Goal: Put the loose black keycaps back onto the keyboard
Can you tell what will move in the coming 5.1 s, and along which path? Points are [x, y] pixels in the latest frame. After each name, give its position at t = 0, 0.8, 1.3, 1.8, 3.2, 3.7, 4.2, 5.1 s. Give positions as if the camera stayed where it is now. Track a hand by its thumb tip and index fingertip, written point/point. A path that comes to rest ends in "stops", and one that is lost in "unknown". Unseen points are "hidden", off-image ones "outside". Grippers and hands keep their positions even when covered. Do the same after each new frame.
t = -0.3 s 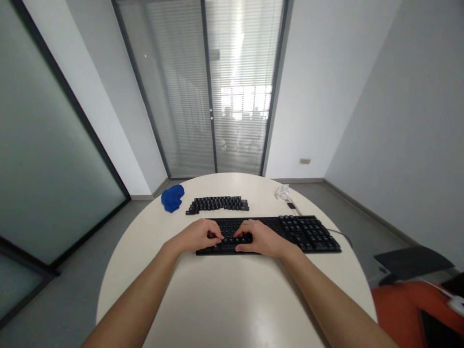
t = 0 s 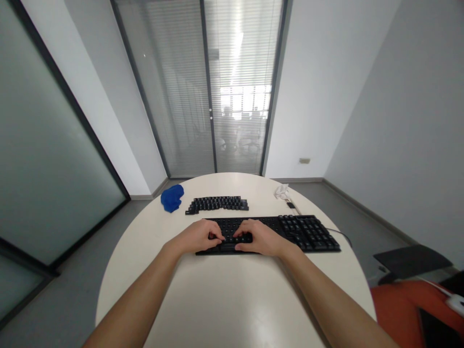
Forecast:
small black keycap: [196, 212] [196, 212] [196, 212] hidden [211, 231] [212, 238] stops
left hand: [221, 242]/[223, 244] [220, 239]/[221, 225] [220, 238]/[218, 218] [210, 222]/[210, 211] [212, 233]/[215, 231] [213, 241]/[214, 240] [214, 241]/[215, 242] [214, 239]/[215, 227]
right hand: [236, 249]/[234, 239] [236, 248]/[234, 239] [239, 235]/[238, 219] stops

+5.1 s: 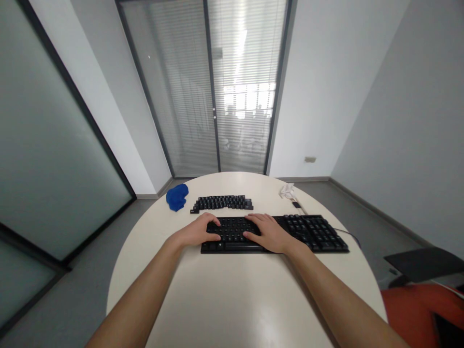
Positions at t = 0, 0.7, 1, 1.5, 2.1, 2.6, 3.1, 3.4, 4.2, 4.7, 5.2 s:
wide black keycap: [194, 212] [194, 212] [194, 212] [195, 211] [195, 211] [198, 217] [205, 223] [209, 233] [209, 237] stops
left hand: [219, 238]/[220, 226] [220, 238]/[216, 213] [219, 240]/[215, 214] [193, 213]/[196, 209] [194, 215]/[197, 210] [197, 219]/[200, 218] [207, 225]/[210, 224] [209, 235]/[213, 234] [209, 241]/[212, 238] [211, 239]/[211, 240] [210, 239]/[207, 225]

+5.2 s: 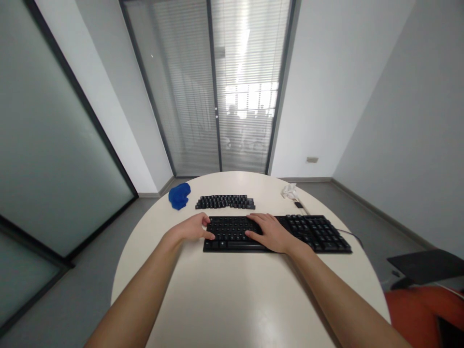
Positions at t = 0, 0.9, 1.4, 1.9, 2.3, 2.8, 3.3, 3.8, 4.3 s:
medium-wide black keycap: [199, 206] [199, 206] [199, 207] [199, 209] [195, 214] [208, 221] [210, 228] stops
left hand: [213, 238]/[209, 224] [196, 211]/[198, 203] [197, 212]/[200, 206] [197, 212]/[198, 210] [196, 217]/[196, 215] [210, 224]/[213, 221] [210, 231]/[212, 230] stops

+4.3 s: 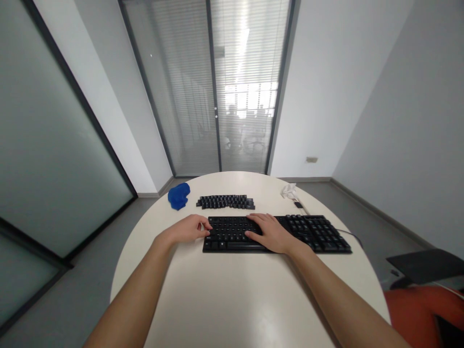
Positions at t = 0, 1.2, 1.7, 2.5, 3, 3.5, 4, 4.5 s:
left hand: [209, 233]/[210, 233] [209, 233]/[209, 233] [209, 230]/[209, 230] [207, 234]/[209, 233] [213, 229]/[209, 228] [210, 231]/[204, 222] [203, 214]/[205, 202] [200, 214]/[203, 209]

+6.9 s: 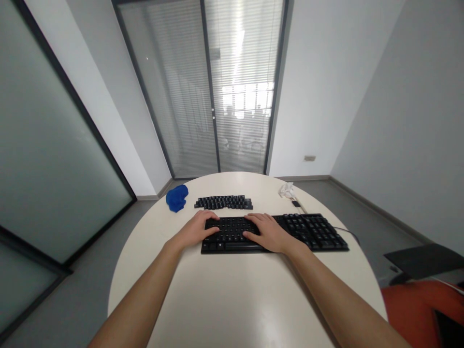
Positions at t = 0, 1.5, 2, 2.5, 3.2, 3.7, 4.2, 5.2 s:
small black keycap: [206, 207] [205, 208] [203, 213] [212, 213] [226, 226] [218, 231] stops
left hand: [217, 227]/[218, 220] [202, 215]/[207, 208] [203, 216]/[206, 214] [212, 215]/[214, 210] [227, 229]/[230, 220] [213, 232]/[218, 231] [212, 234]/[216, 234] [215, 228]/[216, 230]

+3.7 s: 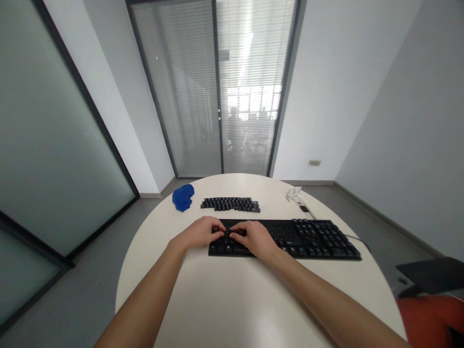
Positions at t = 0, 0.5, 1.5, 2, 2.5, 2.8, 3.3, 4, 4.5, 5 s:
small black keycap: [216, 209] [216, 209] [216, 209] [216, 209] [215, 210] [215, 210] [210, 214] [237, 225] stops
left hand: [222, 234]/[226, 233] [221, 236]/[224, 236] [223, 230]/[224, 232] [212, 214]/[220, 204] [212, 216]/[220, 205] [212, 216]/[219, 208] [211, 215]/[214, 213] [233, 230]/[238, 214] [233, 230]/[238, 213] [231, 230]/[237, 219]
right hand: [231, 235]/[229, 231] [227, 235]/[225, 233] [231, 243]/[229, 239] [230, 257]/[229, 241] [233, 257]/[229, 239] [234, 257]/[231, 242] [232, 256]/[230, 239] [241, 231]/[239, 223] [240, 230]/[237, 227] [240, 232]/[236, 229]

